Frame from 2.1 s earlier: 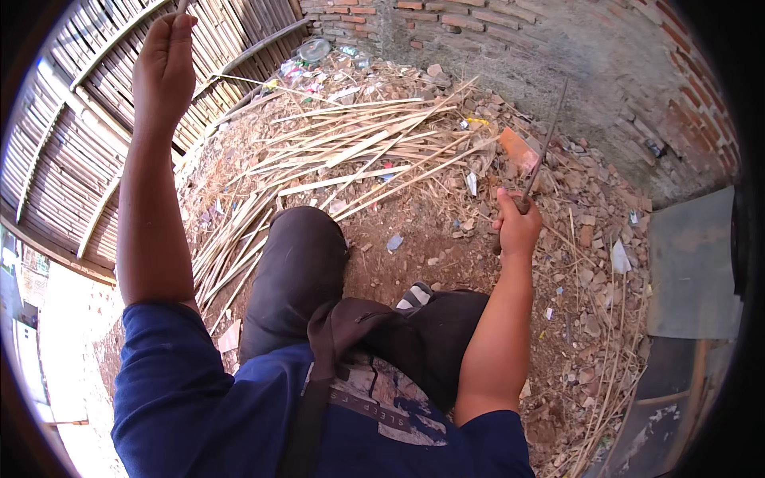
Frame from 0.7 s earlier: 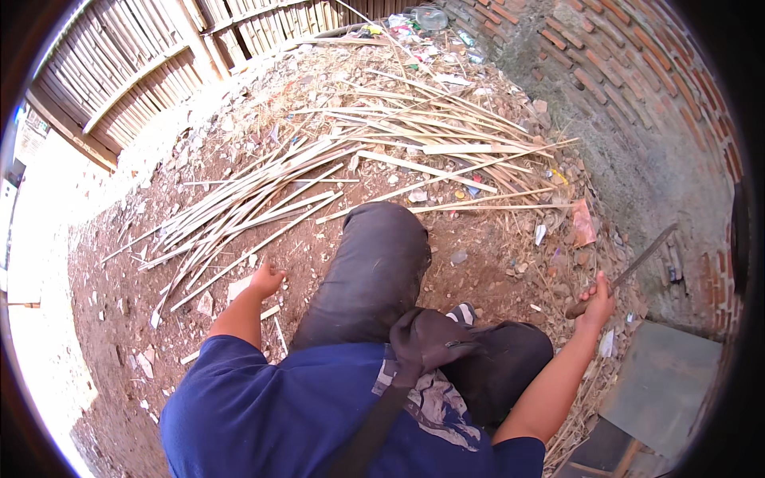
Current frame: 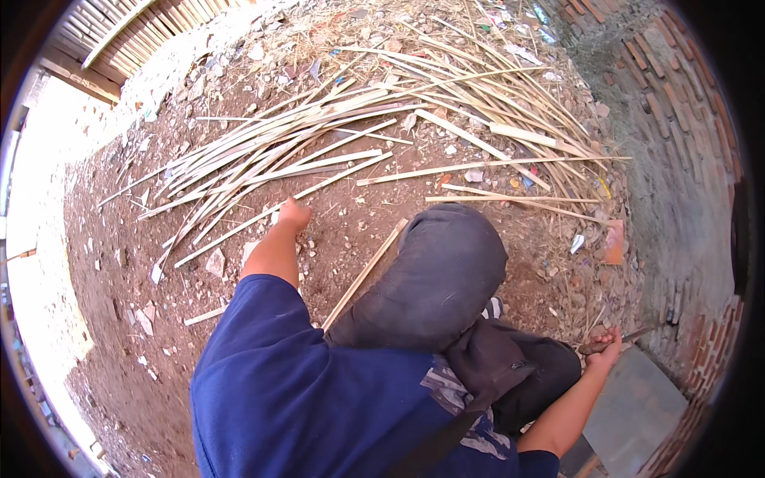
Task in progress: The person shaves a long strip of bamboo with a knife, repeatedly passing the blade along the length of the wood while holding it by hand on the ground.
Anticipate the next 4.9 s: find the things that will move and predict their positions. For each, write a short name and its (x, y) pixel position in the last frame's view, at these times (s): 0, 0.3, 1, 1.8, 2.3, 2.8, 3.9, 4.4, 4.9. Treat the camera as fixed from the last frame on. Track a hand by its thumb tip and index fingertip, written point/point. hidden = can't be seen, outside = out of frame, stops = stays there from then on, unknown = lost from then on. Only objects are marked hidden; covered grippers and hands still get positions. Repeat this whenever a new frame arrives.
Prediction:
long machete knife: (629, 337) (627, 330) (623, 314) (625, 309) (628, 305) (631, 303) (618, 313) (623, 316) (623, 301)
wide flat bamboo strip: (299, 124) (299, 124) (299, 124) (308, 122) (307, 126) (308, 181) (315, 116) (363, 138) (515, 193)
bunch of thin bamboo strips: (245, 177) (245, 177) (263, 167) (233, 190) (233, 190) (258, 191) (305, 229) stops
left hand: (310, 210)/(292, 203) (308, 192)/(288, 181) (293, 163)/(278, 151) (301, 139)/(288, 132) (291, 146)/(287, 132) (294, 189)/(290, 176) (294, 155)/(274, 153) (352, 171)/(333, 157) (515, 234)/(483, 210)
right hand: (620, 326)/(614, 332) (619, 320)/(613, 326) (616, 306)/(609, 313) (616, 303)/(610, 309) (618, 298)/(611, 306) (622, 295)/(617, 302) (607, 309)/(602, 310) (599, 323)/(596, 324) (589, 325)/(587, 327)

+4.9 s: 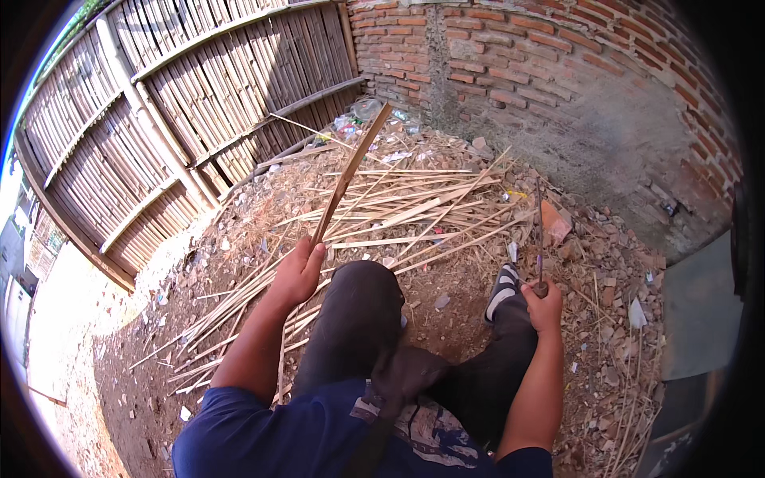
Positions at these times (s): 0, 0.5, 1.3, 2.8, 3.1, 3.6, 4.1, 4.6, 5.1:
long machete knife: (539, 239) (567, 251) (382, 223) (483, 207) (424, 241) (407, 253) (417, 251) (409, 254) (411, 256)
wide flat bamboo strip: (320, 232) (277, 223) (394, 227) (431, 249) (437, 251) (446, 260) (435, 242) (436, 251) (436, 249)
left hand: (322, 248)/(313, 251) (272, 242)/(270, 234) (374, 257)/(360, 264) (412, 274)/(400, 272) (418, 278)/(403, 278) (420, 287)/(411, 288) (416, 273)/(408, 275) (415, 287)/(417, 280) (415, 283)/(408, 279)
right hand: (526, 286)/(531, 290) (541, 283)/(544, 288) (423, 256)/(434, 249) (482, 250)/(494, 254) (452, 280)/(463, 271) (443, 290)/(451, 278) (451, 290)/(462, 281) stops

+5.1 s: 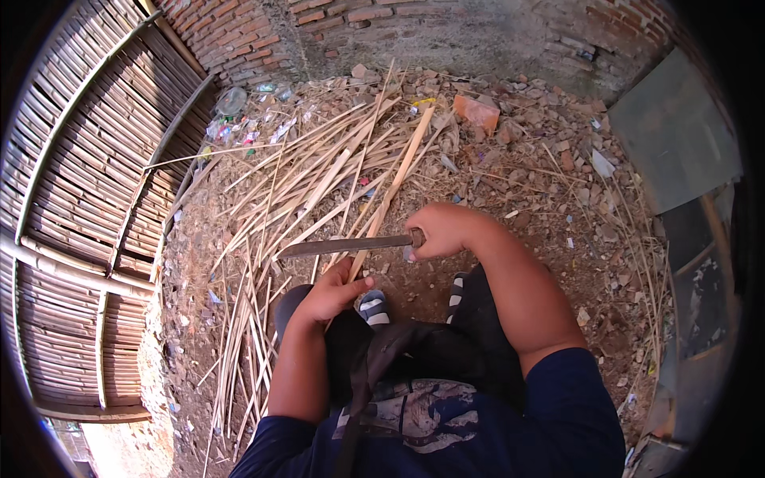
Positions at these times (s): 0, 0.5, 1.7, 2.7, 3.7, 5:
long machete knife: (354, 244) (358, 241) (371, 204) (358, 236) (365, 213) (363, 218)
right hand: (417, 256)/(420, 238) (418, 261)/(421, 242) (422, 241)/(426, 221) (415, 259)/(418, 237) (417, 246)/(418, 222) (416, 247)/(415, 226)

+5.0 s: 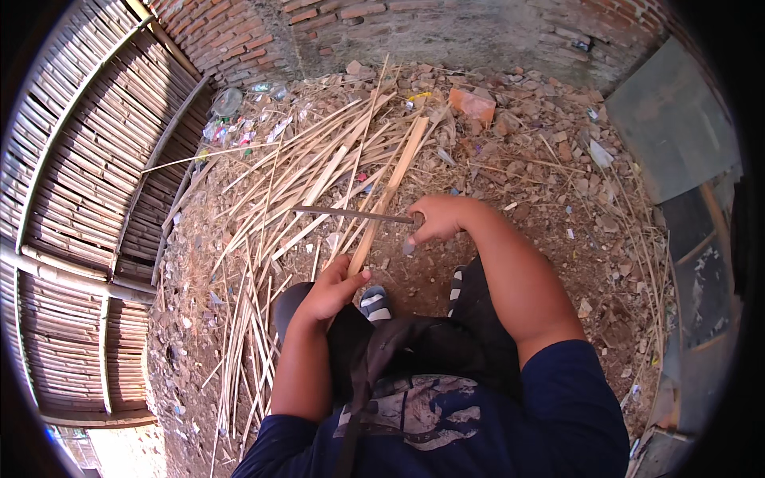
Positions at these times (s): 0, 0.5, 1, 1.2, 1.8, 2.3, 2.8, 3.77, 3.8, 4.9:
long machete knife: (360, 214) (347, 230) (356, 200) (354, 215) (354, 211) (352, 224) (367, 199) (387, 161) (395, 156) (359, 219)
wide flat bamboo strip: (371, 232) (371, 224) (369, 227) (371, 230) (367, 230) (375, 214) (372, 224) (371, 223) (371, 223) (373, 213)
right hand: (414, 242)/(412, 221) (405, 254)/(403, 233) (407, 235)/(408, 214) (409, 243)/(407, 223) (410, 242)/(412, 224) (411, 244)/(411, 226) (424, 222)/(428, 207) (432, 206)/(437, 192) (437, 200)/(443, 187) (417, 242)/(416, 222)

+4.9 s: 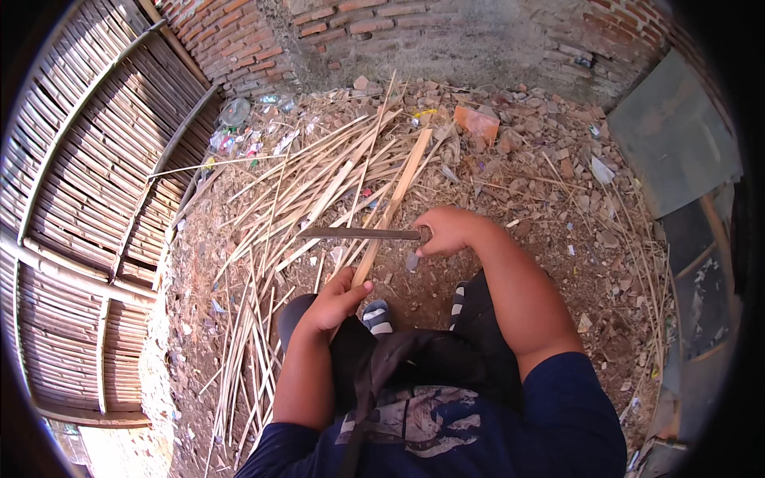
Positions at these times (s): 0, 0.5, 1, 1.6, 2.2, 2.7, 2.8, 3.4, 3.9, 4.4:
long machete knife: (366, 233) (366, 232) (390, 196) (393, 191) (387, 197) (369, 226) (375, 216) (367, 224) stops
wide flat bamboo strip: (380, 228) (375, 245) (380, 234) (380, 234) (380, 235) (379, 239) stops
right hand: (422, 257)/(422, 238) (422, 256)/(424, 236) (435, 234)/(441, 218) (436, 231)/(440, 215) (433, 235)/(437, 219) (423, 254)/(424, 238) stops

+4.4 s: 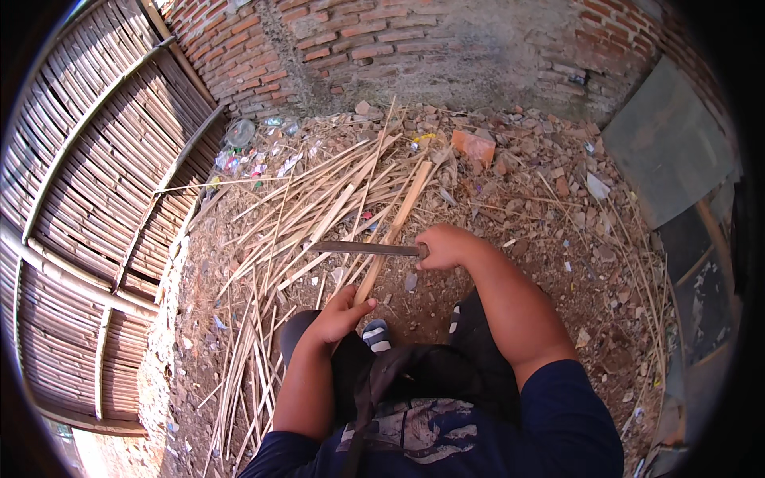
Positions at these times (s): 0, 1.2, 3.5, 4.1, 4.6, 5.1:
long machete knife: (369, 249) (354, 230) (371, 197) (404, 192) (410, 186) (414, 174)
wide flat bamboo strip: (378, 262) (387, 258) (389, 290) (414, 291) (421, 285) (422, 291)
right hand: (422, 271)/(422, 254) (401, 270)/(404, 248) (403, 254)/(403, 248) (430, 252)/(429, 245) (430, 249)/(431, 246) (434, 239)/(435, 238)

